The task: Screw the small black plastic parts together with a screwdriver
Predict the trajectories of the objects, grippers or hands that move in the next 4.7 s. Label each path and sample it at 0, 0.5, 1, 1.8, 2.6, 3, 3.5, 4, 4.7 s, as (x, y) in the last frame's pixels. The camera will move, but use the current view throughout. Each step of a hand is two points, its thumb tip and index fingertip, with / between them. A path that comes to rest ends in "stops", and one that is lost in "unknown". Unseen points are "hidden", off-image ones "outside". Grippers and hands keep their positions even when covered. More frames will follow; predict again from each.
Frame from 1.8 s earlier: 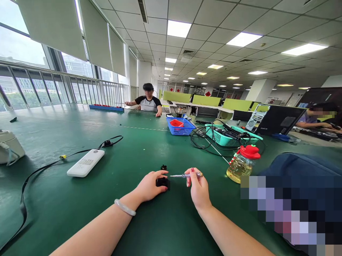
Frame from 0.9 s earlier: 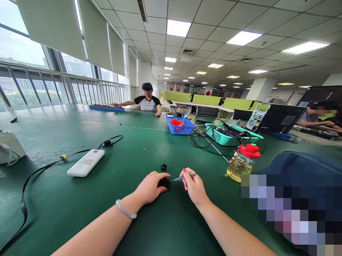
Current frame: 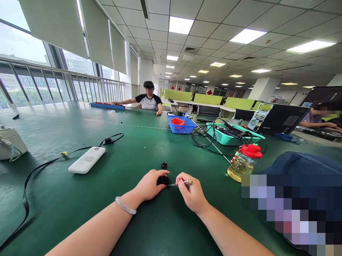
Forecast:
screwdriver: (180, 183) (177, 185) (178, 186) (185, 174) (175, 170) (181, 174) (180, 174) (183, 173) (183, 181)
black plastic housing: (164, 181) (164, 181) (164, 182) (164, 181) (164, 182) (155, 173) (157, 175) (159, 177) (164, 184)
small black plastic insert: (164, 166) (164, 166) (164, 166) (164, 166) (164, 166) (164, 166) (163, 173) (164, 176) hidden
left hand: (164, 187)/(169, 173) (165, 189)/(169, 174) (166, 189)/(170, 173) (159, 170)/(159, 160) (169, 184)/(171, 176) (158, 174)/(158, 167) (162, 178)/(160, 163) (166, 183)/(167, 172) (165, 186)/(171, 184)
right hand: (178, 178)/(177, 187) (176, 182)/(175, 189) (178, 183)/(175, 190) (187, 171)/(186, 174) (177, 171)/(175, 171) (184, 168)/(181, 174) (184, 167)/(181, 172) (191, 166)/(186, 171) (190, 162)/(188, 174)

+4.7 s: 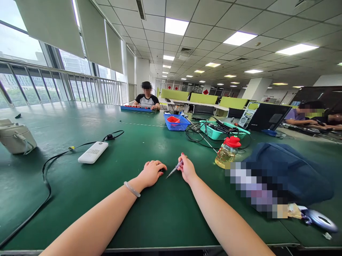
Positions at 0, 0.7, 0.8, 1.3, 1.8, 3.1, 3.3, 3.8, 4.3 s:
black plastic housing: (160, 171) (130, 179) (115, 178) (87, 173) (88, 172) (88, 172) (88, 172) (86, 172) (93, 172)
left hand: (162, 172)/(166, 171) (136, 181)/(141, 180) (123, 179)/(127, 179) (89, 163)/(88, 157) (81, 161)/(84, 158) unknown

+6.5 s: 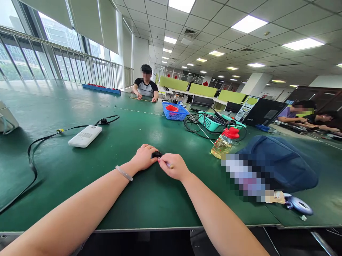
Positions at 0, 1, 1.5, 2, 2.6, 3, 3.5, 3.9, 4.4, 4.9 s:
screwdriver: (166, 163) (173, 157) (171, 159) (163, 168) (172, 154) (176, 151) (177, 151) (177, 153) (169, 159) (172, 155)
right hand: (159, 161)/(162, 168) (167, 158)/(168, 161) (165, 160)/(165, 164) (154, 167)/(160, 171) (168, 151)/(166, 158) (176, 144)/(170, 153) (176, 143)/(170, 154) (173, 144)/(168, 156) (163, 154)/(160, 164) (167, 148)/(163, 158)

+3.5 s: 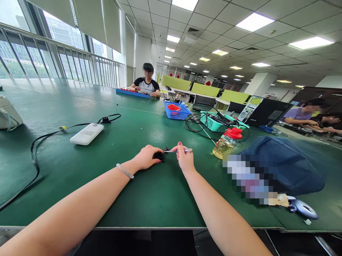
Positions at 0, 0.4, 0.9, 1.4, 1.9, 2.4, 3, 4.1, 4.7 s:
screwdriver: (178, 151) (178, 152) (169, 158) (172, 154) (183, 148) (178, 150) stops
left hand: (161, 161)/(163, 153) (160, 161)/(163, 153) (161, 161)/(163, 153) (161, 161)/(163, 154) (154, 151)/(159, 146) (160, 160)/(164, 149) (164, 159)/(165, 148) (160, 147)/(156, 155) (171, 166)/(167, 166)
right hand: (177, 142)/(171, 153) (174, 143)/(169, 155) (164, 153)/(160, 163) (168, 148)/(164, 157) (181, 142)/(179, 148) (174, 146)/(174, 151) (173, 147)/(172, 152) stops

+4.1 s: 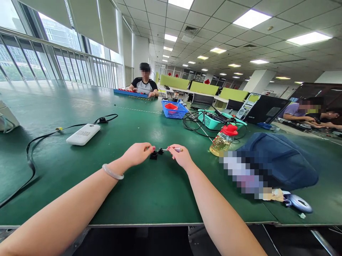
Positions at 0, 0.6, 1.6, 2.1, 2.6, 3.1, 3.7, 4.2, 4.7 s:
screwdriver: (172, 149) (172, 150) (178, 152) (178, 152) (180, 152) (180, 151) (182, 150) stops
black plastic housing: (153, 156) hidden (153, 159) (157, 164) (156, 159) (102, 150) (72, 154) stops
small black plastic insert: (161, 151) hidden (161, 161) (163, 163) hidden hidden hidden hidden hidden
left hand: (155, 146)/(152, 154) (165, 164)/(162, 164) (159, 163)/(162, 154) (165, 168)/(167, 158) (155, 161)/(160, 161) (102, 151)/(106, 149) (69, 142)/(67, 138) (61, 144)/(59, 139) (64, 141)/(63, 140)
right hand: (168, 147)/(167, 151) (167, 147)/(167, 151) (177, 140)/(177, 151) (178, 140)/(177, 151) (181, 140)/(180, 150) (182, 140)/(180, 150) (185, 139)/(183, 148) stops

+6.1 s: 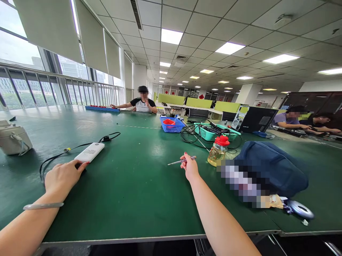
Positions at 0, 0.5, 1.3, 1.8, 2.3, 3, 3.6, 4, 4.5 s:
black plastic housing: (81, 172) (81, 172) (81, 172) (81, 172) (85, 169) (84, 170) (83, 170) (83, 172) (91, 170)
left hand: (88, 161)/(81, 163) (89, 161)/(82, 163) (75, 170)/(73, 167) (74, 164)/(77, 158) (89, 169)/(91, 160) (86, 168)/(91, 163) (87, 169)/(90, 162) (88, 172)/(91, 161) (95, 171)/(96, 162)

